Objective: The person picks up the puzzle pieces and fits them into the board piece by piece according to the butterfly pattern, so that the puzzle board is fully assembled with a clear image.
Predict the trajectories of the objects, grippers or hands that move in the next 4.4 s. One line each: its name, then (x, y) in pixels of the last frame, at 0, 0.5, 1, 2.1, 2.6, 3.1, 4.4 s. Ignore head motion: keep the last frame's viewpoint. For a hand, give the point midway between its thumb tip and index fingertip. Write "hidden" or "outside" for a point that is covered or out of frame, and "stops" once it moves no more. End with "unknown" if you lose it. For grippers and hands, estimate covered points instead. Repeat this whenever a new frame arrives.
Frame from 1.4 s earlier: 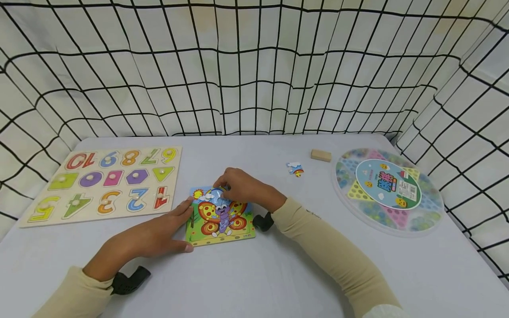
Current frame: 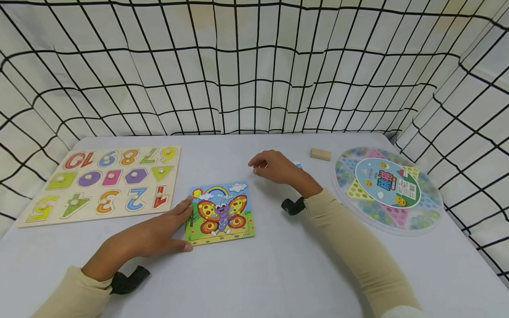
cloud and wing-tip puzzle piece: (298, 165) (296, 167) (294, 168) (295, 168) (283, 170) (269, 173) (240, 185)
right hand: (242, 169) (274, 162) (283, 163) (286, 164) (275, 163) (261, 165) (231, 179)

